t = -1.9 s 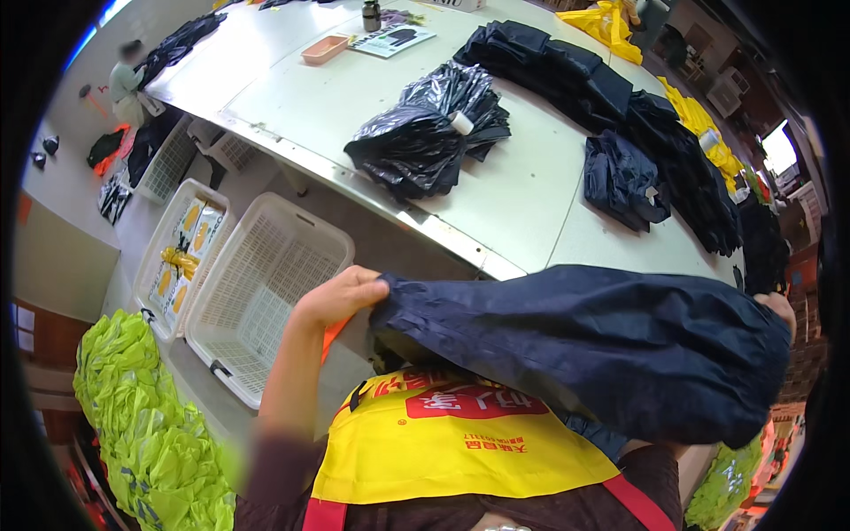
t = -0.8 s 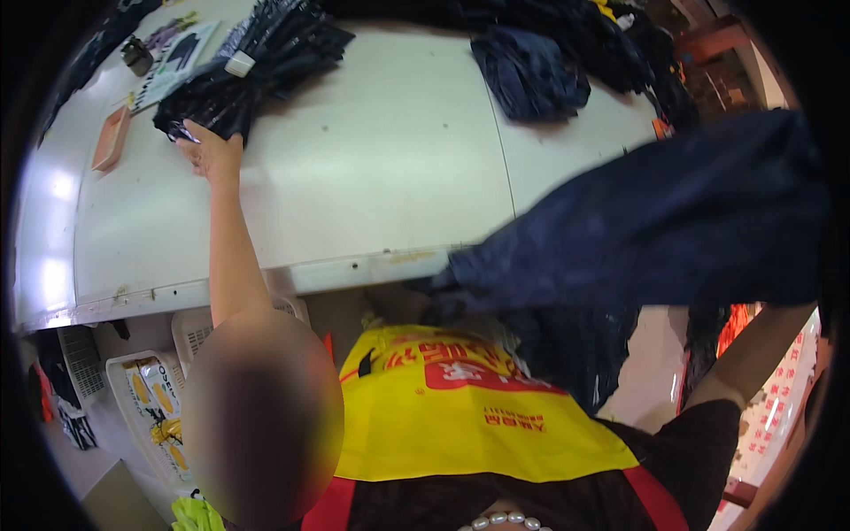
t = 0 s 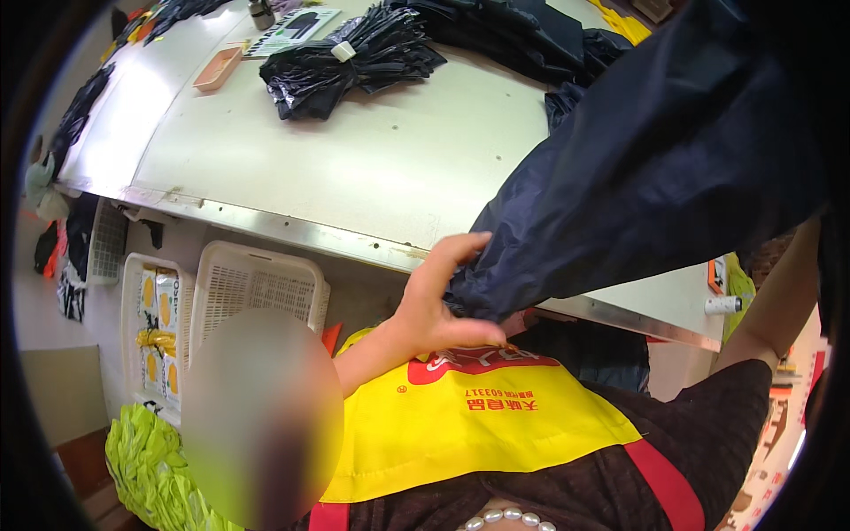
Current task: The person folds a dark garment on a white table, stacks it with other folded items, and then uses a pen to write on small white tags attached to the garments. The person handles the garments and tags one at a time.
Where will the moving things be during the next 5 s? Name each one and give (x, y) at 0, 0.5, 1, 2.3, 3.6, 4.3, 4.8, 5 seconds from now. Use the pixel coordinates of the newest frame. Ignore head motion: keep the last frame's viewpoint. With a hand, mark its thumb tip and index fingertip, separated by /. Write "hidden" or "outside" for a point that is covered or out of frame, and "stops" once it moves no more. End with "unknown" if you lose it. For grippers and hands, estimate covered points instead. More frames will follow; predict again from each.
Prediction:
dark navy rain pants: (651, 179) (351, 125) (214, 42) (430, 197) (414, 209) (487, 173) (466, 217) (466, 213)
left hand: (500, 331)/(482, 239) (157, 129)/(151, 122) unknown

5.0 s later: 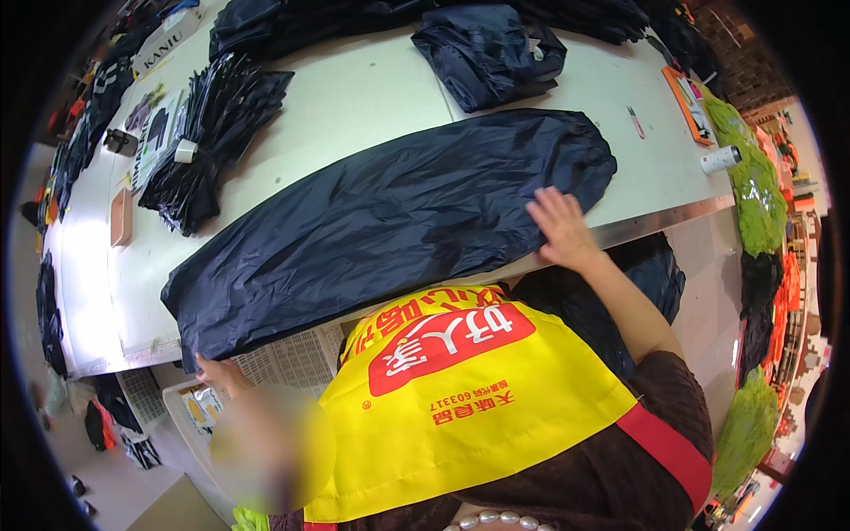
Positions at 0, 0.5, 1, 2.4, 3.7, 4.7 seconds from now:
dark navy rain pants: (392, 219) (396, 218) (412, 218) (405, 201) (487, 179) (513, 171)
left hand: (198, 352)/(198, 358) (208, 339)/(204, 328) (210, 275)/(200, 271) (188, 314)/(192, 313) (426, 219)/(404, 183) (533, 135)/(517, 115)
right hand: (547, 246)/(532, 207) (583, 204)/(568, 195) (560, 160)/(574, 158) (404, 221)/(405, 184) (521, 153)/(532, 128) (478, 187)/(457, 178)

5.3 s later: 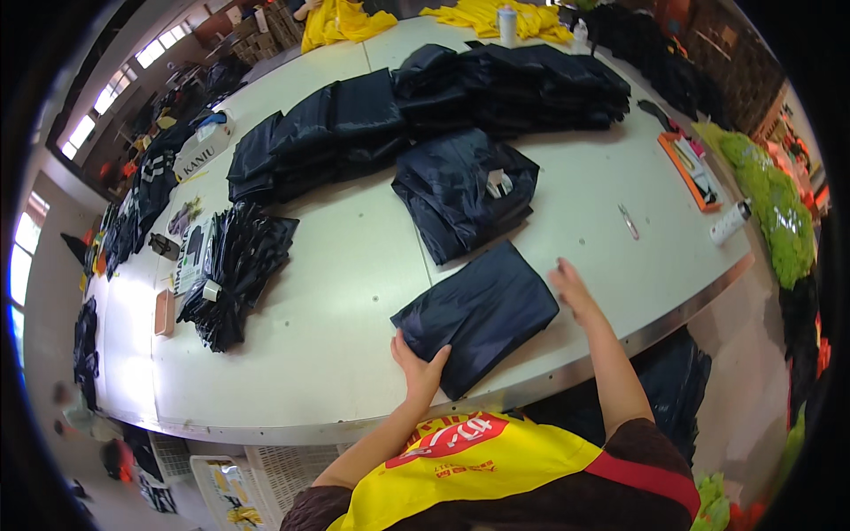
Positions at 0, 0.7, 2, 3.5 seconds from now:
dark navy rain pants: (475, 316) (385, 199) (278, 143) (278, 143)
bundle of glossy dark fabric pieces: (236, 272) (236, 272) (233, 276) (232, 291)
left hand: (446, 347)/(400, 329) (289, 322)/(293, 307) (203, 295)/(187, 290) (242, 315)/(216, 302)
right hand: (551, 272)/(556, 264) (440, 184)/(412, 181) (304, 305)/(308, 301) (219, 269)/(242, 272)

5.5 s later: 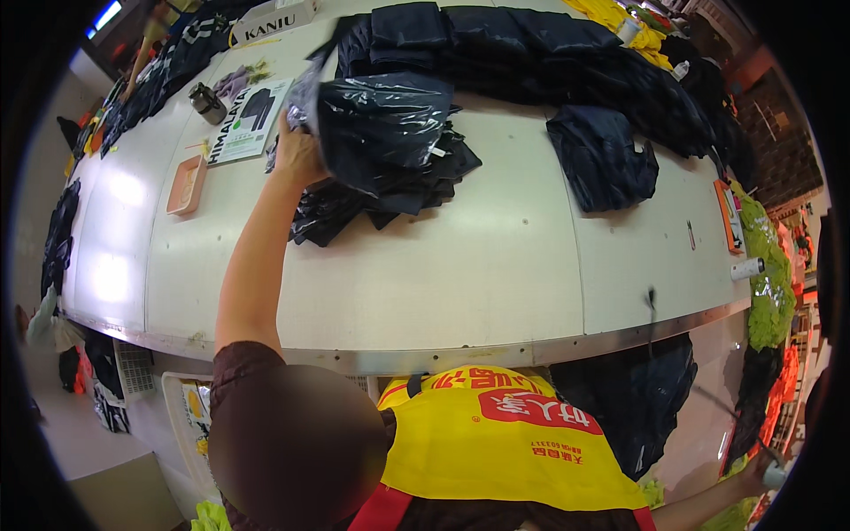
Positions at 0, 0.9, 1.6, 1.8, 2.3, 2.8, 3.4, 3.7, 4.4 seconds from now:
bundle of glossy dark fabric pieces: (379, 166) (367, 160) (367, 160) (367, 160) (367, 160) (368, 156) (390, 158) (349, 176) (375, 184)
single dark navy fabric piece: (382, 122) (375, 112) (628, 197) (581, 270) (556, 259) stops
left hand: (345, 156)/(324, 128) (360, 170)/(336, 135) (548, 210)/(563, 179) (530, 215)/(525, 198) (267, 122)/(268, 129) (301, 137)/(309, 157) (362, 185)/(384, 183) (347, 190)/(365, 177) (402, 289)/(407, 280)

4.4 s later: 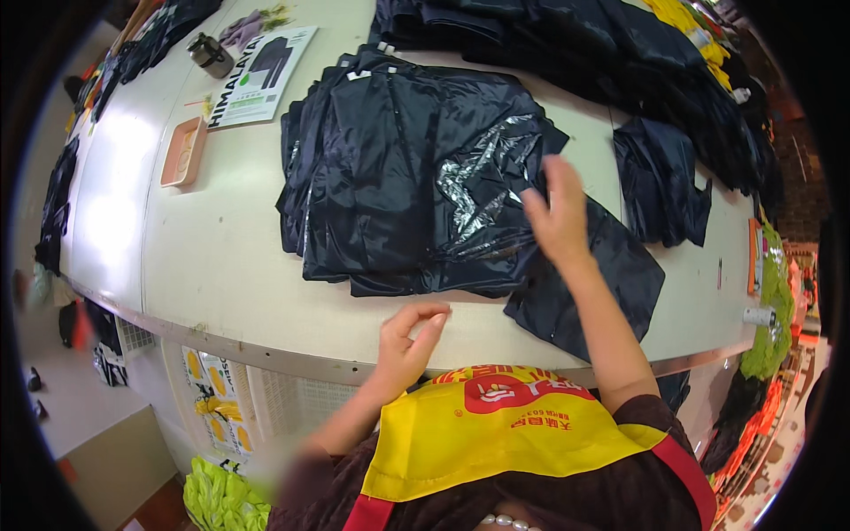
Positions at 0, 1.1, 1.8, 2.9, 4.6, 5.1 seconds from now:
bundle of glossy dark fabric pieces: (414, 179) (422, 180) (432, 168) (438, 174) (433, 180) (461, 214)
left hand: (439, 324)/(444, 308) (420, 207)/(395, 166) (450, 234)/(415, 181) (396, 232)/(377, 196) (286, 168)/(304, 173) (318, 225)/(332, 222)
right hand: (526, 194)/(548, 160) (542, 195)/(545, 198) (463, 184)/(478, 173) (533, 216)/(565, 181) (556, 200)/(573, 196) (566, 240)/(559, 224)

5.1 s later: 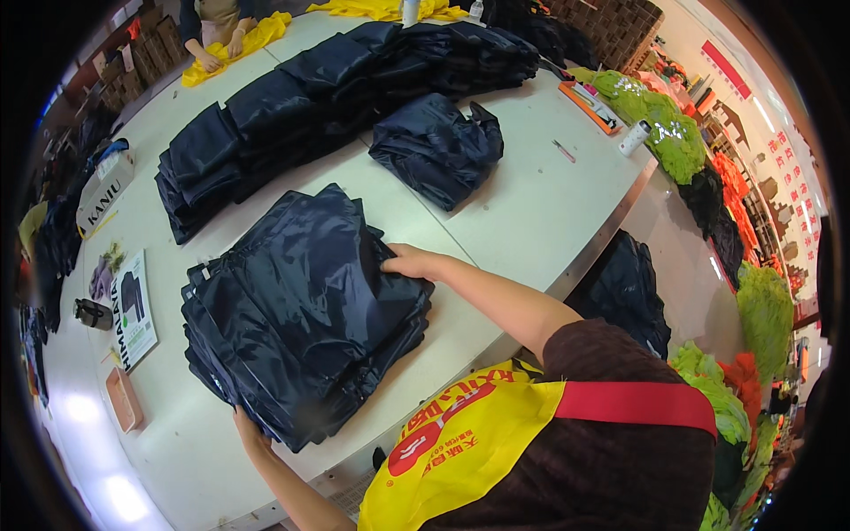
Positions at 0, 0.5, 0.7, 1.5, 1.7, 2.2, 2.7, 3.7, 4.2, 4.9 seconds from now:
bundle of glossy dark fabric pieces: (305, 316) (325, 310) (325, 310) (325, 310) (325, 310) (325, 310) (325, 310) hidden hidden hidden
left hand: (233, 396)/(244, 387) (242, 458)/(230, 460) (381, 357)/(362, 353) (488, 264)/(474, 249) (487, 267)/(473, 253) (483, 268)/(467, 255) (480, 274)/(463, 263) (487, 266)/(467, 259) stops
right hand: (380, 269)/(374, 260) (508, 218)/(498, 223) (549, 144)/(546, 149) (600, 125)/(601, 125) (596, 124)/(596, 125) (596, 122)/(597, 124) (604, 111)/(606, 111) (600, 103)/(601, 104) (598, 107)/(599, 108) (596, 109)/(604, 115)

